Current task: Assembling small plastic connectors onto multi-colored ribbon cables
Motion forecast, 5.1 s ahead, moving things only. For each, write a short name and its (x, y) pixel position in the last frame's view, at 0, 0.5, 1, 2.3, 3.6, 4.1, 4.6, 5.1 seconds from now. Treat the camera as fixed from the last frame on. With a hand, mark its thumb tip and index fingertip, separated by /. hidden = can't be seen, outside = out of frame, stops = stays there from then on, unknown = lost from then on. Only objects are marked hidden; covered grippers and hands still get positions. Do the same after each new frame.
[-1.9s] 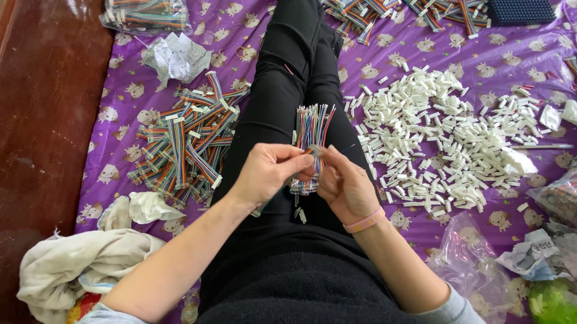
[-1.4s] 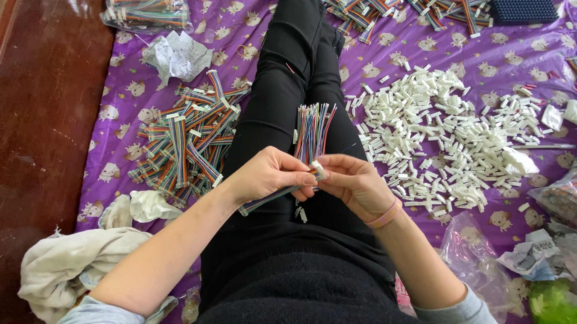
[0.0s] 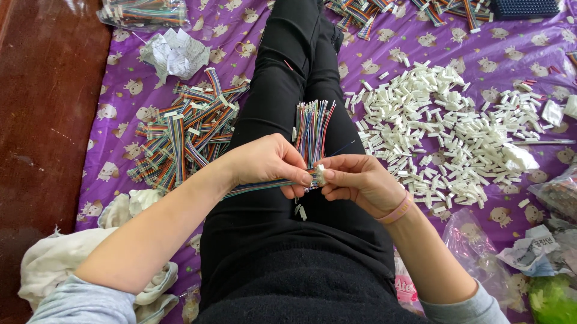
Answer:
rainbow ribbon cable: (266, 185) (265, 186) (266, 194) (272, 161) (270, 170) (175, 125) stops
handful of white plastic connectors: hidden hidden hidden hidden hidden hidden (395, 109) (420, 125)
left hand: (311, 184)/(311, 183) (309, 186)/(311, 185) (308, 185)/(310, 187) (312, 169)/(300, 169) (315, 175)/(315, 173) (242, 148)/(239, 129) (259, 141)/(258, 131) (279, 147)/(280, 152)
right hand: (327, 176)/(320, 167) (321, 178)/(317, 170) (314, 177)/(313, 171) (324, 166)/(321, 164) (323, 168)/(319, 165) (414, 130)/(428, 121) (382, 118)/(391, 109) (428, 106)/(415, 105)

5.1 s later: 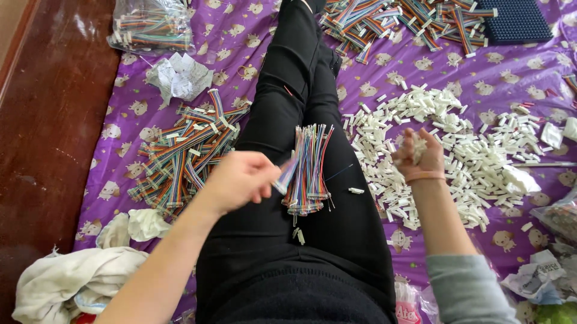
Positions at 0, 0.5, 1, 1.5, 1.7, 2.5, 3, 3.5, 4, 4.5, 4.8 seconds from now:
rainbow ribbon cable: (290, 169) (300, 164) (295, 152) (277, 152) (278, 162) (288, 215) (289, 223) (284, 219) (282, 223) (277, 215) (280, 208)
handful of white plastic connectors: (416, 148) (337, 217) hidden hidden hidden (336, 197) (336, 200) stops
left hand: (277, 173)/(278, 177) (297, 195)/(296, 197) (313, 202)/(325, 191) (299, 165)/(306, 161) (285, 154)/(294, 155) (317, 193)/(317, 194) (321, 196)/(316, 200) (316, 195)/(314, 194) (315, 194)/(312, 195) (308, 185)/(307, 187) (304, 182)/(305, 186)
right hand: (422, 130)/(410, 130) (315, 194)/(312, 202) (305, 208)/(304, 212) (299, 205)/(301, 206) (300, 211)/(301, 211) (312, 170)/(306, 164) (307, 176)/(308, 173) (316, 171)/(309, 179) (313, 167)/(304, 173) (316, 170)/(308, 171) (315, 168)/(310, 172)

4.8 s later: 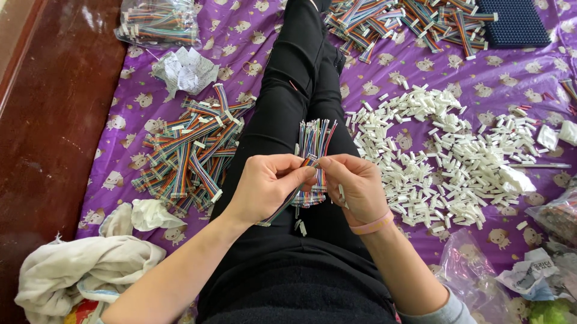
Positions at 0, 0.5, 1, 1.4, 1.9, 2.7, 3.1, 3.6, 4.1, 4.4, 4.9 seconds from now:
rainbow ribbon cable: (288, 196) (285, 202) (276, 200) (283, 207) (276, 208) (264, 201) (260, 201) (261, 203) (268, 196) (275, 184) (272, 186)
handful of white plastic connectors: (342, 193) (344, 196) (338, 190) (335, 200) (332, 205) (353, 207) (353, 208) (345, 200) (346, 188) (348, 191) (344, 206)
small white plastic connector: hidden hidden hidden (323, 179) (312, 180) (320, 188) (316, 188) (314, 187) (319, 185) (324, 177) (318, 178)
left hand: (314, 170)/(314, 175) (318, 176)/(317, 177) (311, 180)/(311, 181) (315, 192)/(316, 190) (313, 193)/(314, 193) (309, 201)/(307, 202) (306, 200)/(303, 199) (307, 197)/(305, 199) (306, 190)/(306, 203) (313, 191)/(304, 197) (308, 184)/(304, 190)
right hand: (324, 159)/(319, 162) (325, 154)/(313, 161) (327, 173)/(314, 162) (318, 183)/(313, 161) (312, 186)/(305, 178) (324, 192)/(315, 181) (319, 193)/(314, 182) (313, 190)/(313, 183) (315, 187)/(316, 179) (321, 179)/(320, 173) (316, 180)/(315, 176)

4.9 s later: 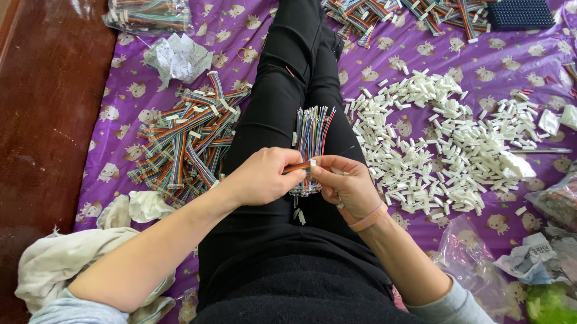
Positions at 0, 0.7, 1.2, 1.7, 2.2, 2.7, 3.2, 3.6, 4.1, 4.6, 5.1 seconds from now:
rainbow ribbon cable: (267, 175) (252, 166) (177, 159) stops
rainbow ribbon cable: hidden hidden hidden (291, 142) (308, 145) (322, 127) (292, 141) (288, 151) (293, 195) (291, 196) (288, 193)
small white plastic connector: (313, 166) (292, 156) (207, 166) stops
left hand: (304, 172)/(301, 178) (278, 164)/(281, 167) (302, 169)/(291, 179) (283, 137)/(302, 146) (304, 165)/(302, 166) (313, 162)/(324, 161) (306, 145)/(313, 144) (281, 109)/(291, 109) (324, 168)/(323, 173) (320, 174)/(322, 176) (317, 168)/(319, 173)
right hand: (312, 169)/(311, 164) (308, 162)/(303, 160) (323, 159)/(314, 167) (311, 185)/(309, 192) (315, 156)/(309, 184) (306, 184)/(306, 186) (303, 194)/(304, 193) (302, 204)/(301, 203) (322, 143)/(317, 142) (321, 155)/(315, 150) (319, 154)/(312, 149)

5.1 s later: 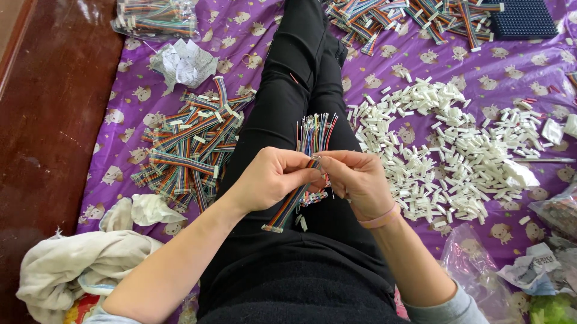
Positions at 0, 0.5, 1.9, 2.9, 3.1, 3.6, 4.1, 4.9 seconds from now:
rainbow ribbon cable: (293, 198) (291, 197) (283, 199) (281, 200) (278, 197) (277, 200) (279, 204) (265, 198)
handful of white plastic connectors: hidden (344, 197) (339, 199) (338, 189) (338, 186) (336, 191) (340, 204) (356, 196)
small white plastic connector: hidden hidden hidden hidden (324, 170) (318, 173) (319, 183) (320, 184)
left hand: (322, 173)/(324, 179) (320, 172)/(322, 180) (316, 174)/(316, 174) (316, 185)/(318, 185) (310, 177)/(313, 178) (313, 183)/(314, 185) (315, 193)/(318, 193) (309, 197)/(310, 198)
right hand: (324, 160)/(317, 154) (325, 158)/(316, 153) (326, 152)/(318, 163) (320, 167)/(314, 158) (324, 170)/(317, 158) (320, 173)/(311, 162) (316, 183)/(310, 181) (328, 187)/(320, 177)

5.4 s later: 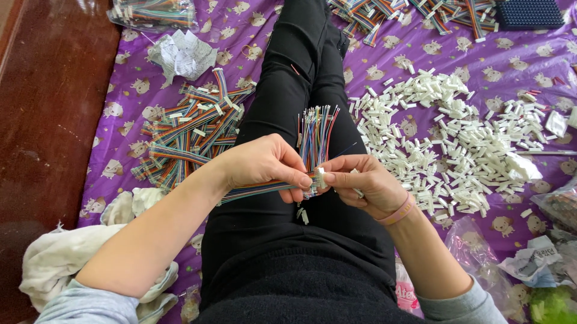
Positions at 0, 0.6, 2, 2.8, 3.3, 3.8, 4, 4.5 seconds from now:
rainbow ribbon cable: (263, 189) (261, 187) (273, 172) (184, 158) stops
rainbow ribbon cable: hidden hidden hidden (323, 147) (331, 133) (312, 128) (321, 121) (312, 117)
small white plastic connector: (320, 176) (318, 177) (324, 168) (255, 175) (210, 180) stops
left hand: (309, 188)/(309, 188) (309, 188)/(307, 188) (310, 178)/(305, 185) (298, 168)/(299, 167) (324, 167)/(322, 166) (319, 151)/(310, 157) (329, 153)/(319, 157) (325, 159)/(334, 166)
right hand: (325, 179)/(319, 171) (321, 180)/(319, 173) (322, 168)/(323, 164) (328, 166)/(332, 169) (332, 159)/(329, 166) (328, 167)/(337, 152) (307, 183)/(312, 170) (319, 171)/(315, 170)

